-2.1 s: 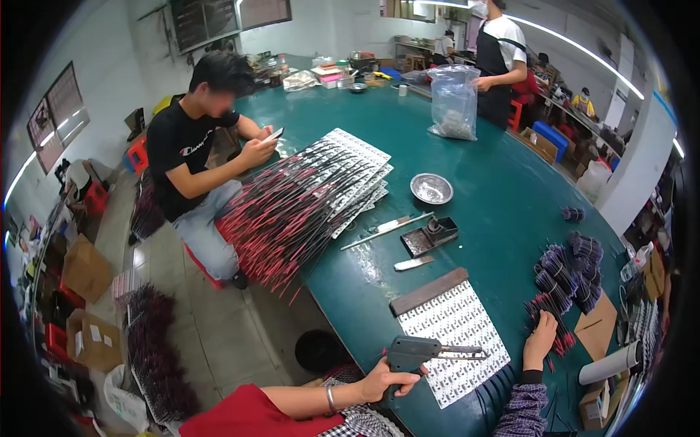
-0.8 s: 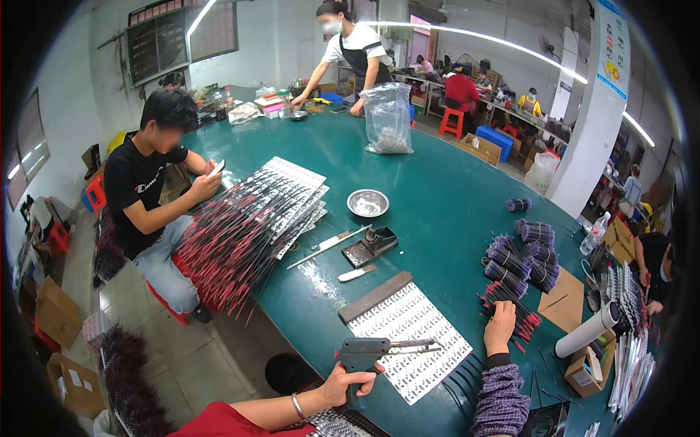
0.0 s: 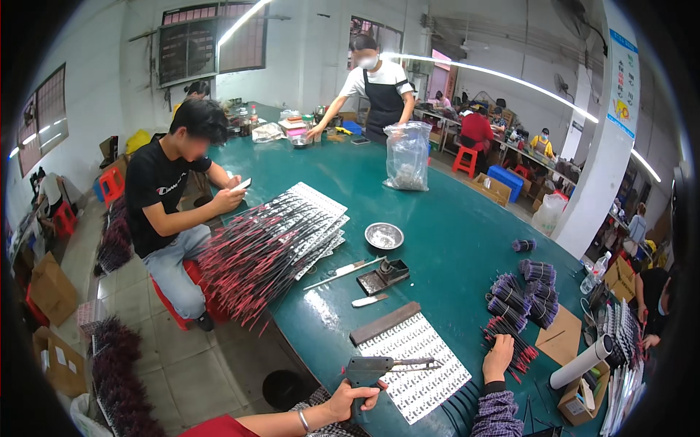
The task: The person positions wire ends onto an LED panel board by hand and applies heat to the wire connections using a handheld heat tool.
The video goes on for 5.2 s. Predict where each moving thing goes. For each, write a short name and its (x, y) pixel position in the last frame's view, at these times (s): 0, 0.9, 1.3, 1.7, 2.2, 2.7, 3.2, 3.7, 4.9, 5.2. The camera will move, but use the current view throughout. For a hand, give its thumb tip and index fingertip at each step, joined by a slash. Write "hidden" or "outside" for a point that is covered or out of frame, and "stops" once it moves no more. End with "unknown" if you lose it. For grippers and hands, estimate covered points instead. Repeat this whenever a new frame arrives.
dark green soldering gun: (372, 369) (372, 375) (372, 372) (371, 368) (374, 369) (374, 376) (373, 376) (369, 381) (367, 409) (366, 409)
handful of black and red wires: hidden hidden hidden hidden hidden hidden (534, 346) (525, 374) (447, 425) (449, 424)
left hand: (375, 390)/(384, 386) (376, 395)/(385, 391) (376, 391)/(385, 388) (375, 388)/(384, 386) (378, 389)/(386, 387) (375, 395)/(386, 393) (375, 397)/(387, 394) (372, 401)/(384, 397) (360, 427)/(369, 415) (360, 427)/(368, 415)
right hand: (495, 348)/(496, 339) (496, 352)/(497, 340) (498, 347)/(498, 338) (496, 345)/(495, 338) (500, 348)/(499, 338) (500, 348)/(498, 340) (510, 352)/(512, 352) (500, 366)/(501, 365) (437, 413)/(443, 409) (437, 412)/(442, 413)

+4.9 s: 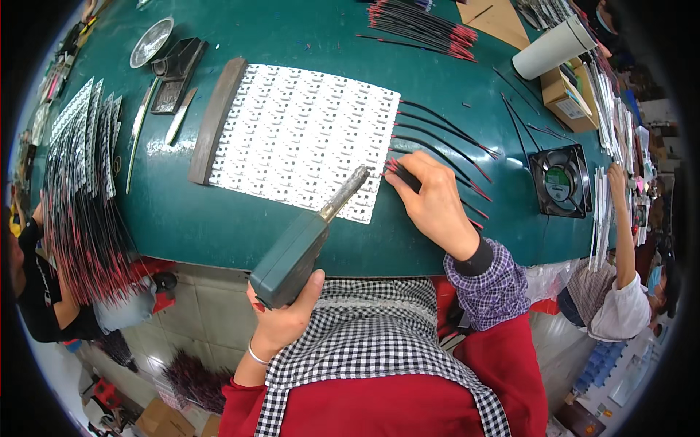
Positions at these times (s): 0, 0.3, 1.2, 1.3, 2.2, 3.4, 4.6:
dark green soldering gun: (300, 247) (300, 246) (311, 248) (302, 253) (286, 259) (314, 225) (315, 231)
handful of black and red wires: (421, 187) (423, 184) (421, 179) (420, 179) (419, 173) (430, 173) (434, 184)
left hand: (315, 276)/(309, 252) (316, 274)/(309, 252) (325, 276)/(320, 267) (319, 277)/(315, 265) (309, 281)/(304, 260) (336, 255)/(302, 227) (345, 264)/(327, 237)
right hand: (393, 178)/(397, 166) (392, 176)/(399, 172) (391, 172)/(402, 176) (392, 173)/(403, 177) (391, 171)/(399, 170) (413, 168)/(410, 164) (411, 182)/(418, 177)

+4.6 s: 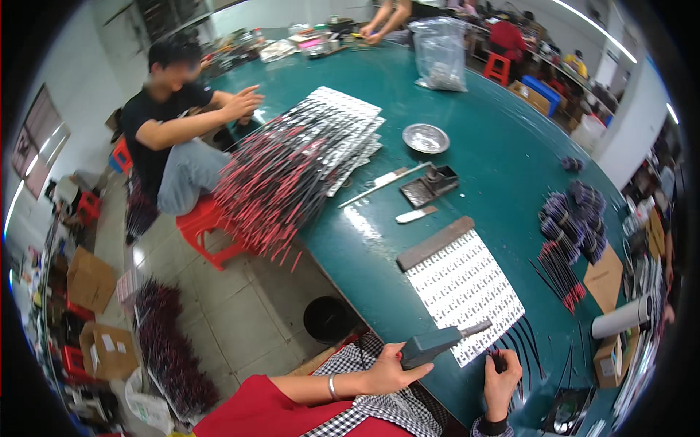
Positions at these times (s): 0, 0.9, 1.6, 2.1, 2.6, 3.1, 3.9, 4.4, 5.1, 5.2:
dark green soldering gun: (433, 344) (406, 352) (403, 355) (406, 360) (395, 344) (393, 324) (332, 280) (347, 260) (375, 259) (377, 259)
handful of black and red wires: (501, 368) (490, 370) (490, 365) (490, 362) (492, 359) (503, 358) (521, 316) (517, 301) hidden hidden
left hand: (431, 373)/(435, 352) (400, 373)/(410, 358) (397, 376)/(404, 366) (400, 379)/(402, 371) (397, 367)/(409, 351) (398, 347)/(404, 328) (351, 301)/(346, 279) (362, 281)/(360, 265) (389, 284)/(390, 271) (390, 284)/(391, 272)

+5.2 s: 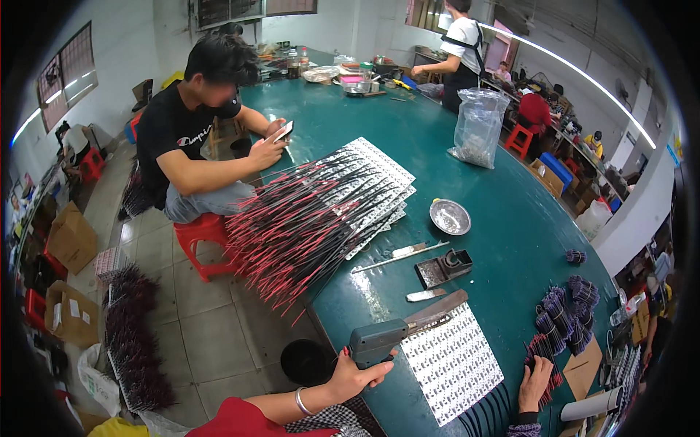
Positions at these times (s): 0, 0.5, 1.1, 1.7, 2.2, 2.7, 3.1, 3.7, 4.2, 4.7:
dark green soldering gun: (383, 338) (395, 345) (395, 349) (392, 352) (403, 373) (376, 383) (380, 411) (384, 415) (388, 420) (381, 419)
handful of black and red wires: hidden hidden hidden hidden (544, 395) (479, 429) (461, 432) stops
left hand: (390, 364)/(393, 352) (399, 372)/(403, 356) (400, 375)/(404, 360) (397, 379)/(402, 366) (405, 400)/(412, 388) (374, 410)/(385, 386) (371, 428)/(384, 415) (376, 433)/(383, 425) (380, 435)/(381, 430) (374, 433)/(383, 423)
right hand: (529, 369)/(537, 358) (535, 369)/(536, 363) (537, 368)/(536, 364) (537, 368)/(538, 362) (523, 398)/(525, 397) (473, 420)/(479, 416) (454, 421)/(460, 419) stops

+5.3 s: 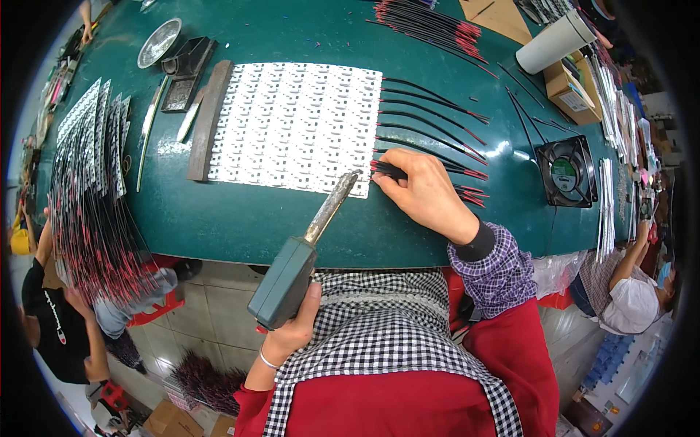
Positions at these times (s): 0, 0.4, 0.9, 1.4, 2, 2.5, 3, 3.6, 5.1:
dark green soldering gun: (290, 270) (287, 268) (298, 270) (302, 270) (298, 275) (295, 277) (260, 266) (205, 121) (299, 127)
handful of black and red wires: (410, 177) (420, 182) (409, 191) (412, 192) (410, 192) (412, 191) (441, 163) (400, 82) (402, 82)
left hand: (316, 289)/(307, 269) (308, 288)/(301, 266) (316, 293)/(307, 270) (322, 289)/(315, 283) (319, 297)/(316, 290) (319, 297)/(315, 291) (287, 286)/(269, 259) (255, 155)/(218, 115) (317, 152)/(309, 143)
right hand: (381, 176)/(385, 169) (393, 181)/(391, 170) (381, 193)/(385, 184) (381, 192)/(386, 187) (380, 190)/(386, 186) (380, 191)/(384, 182) (419, 161)/(418, 153) (372, 76)/(376, 77) (371, 79)/(374, 81)

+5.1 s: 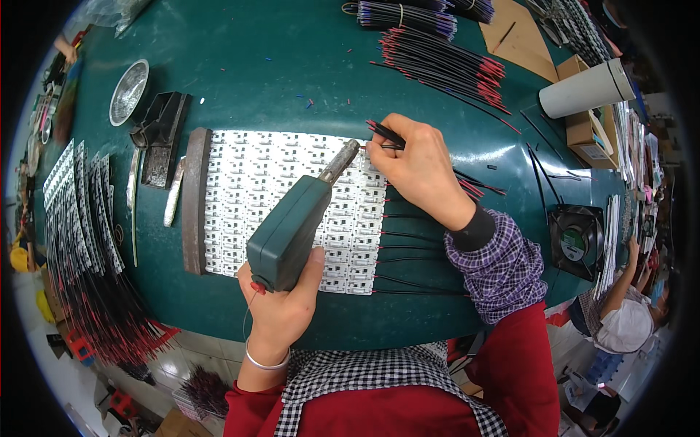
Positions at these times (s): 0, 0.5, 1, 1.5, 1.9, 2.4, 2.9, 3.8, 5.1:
dark green soldering gun: (296, 222) (289, 225) (294, 226) (257, 244) (276, 242) (278, 242) (282, 240) (283, 243) (226, 242)
handful of black and red wires: (413, 147) (413, 147) (414, 146) (426, 133) (416, 164) (416, 163) (415, 161) (418, 158) (466, 73)
left hand: (318, 253)/(308, 241) (314, 256)/(305, 245) (315, 261)/(305, 252) (297, 273)/(278, 243) (306, 271)/(289, 247) (309, 268)/(295, 251) (313, 270)/(301, 255) (312, 272)/(302, 263) (267, 270)/(240, 242)
right hand: (377, 144)/(380, 144) (377, 143)/(384, 145) (375, 143)/(381, 145) (396, 129)/(397, 119) (380, 160)/(385, 155) (378, 157)/(383, 152) (376, 157)/(379, 156) (379, 156)/(381, 156) (433, 73)/(436, 67)

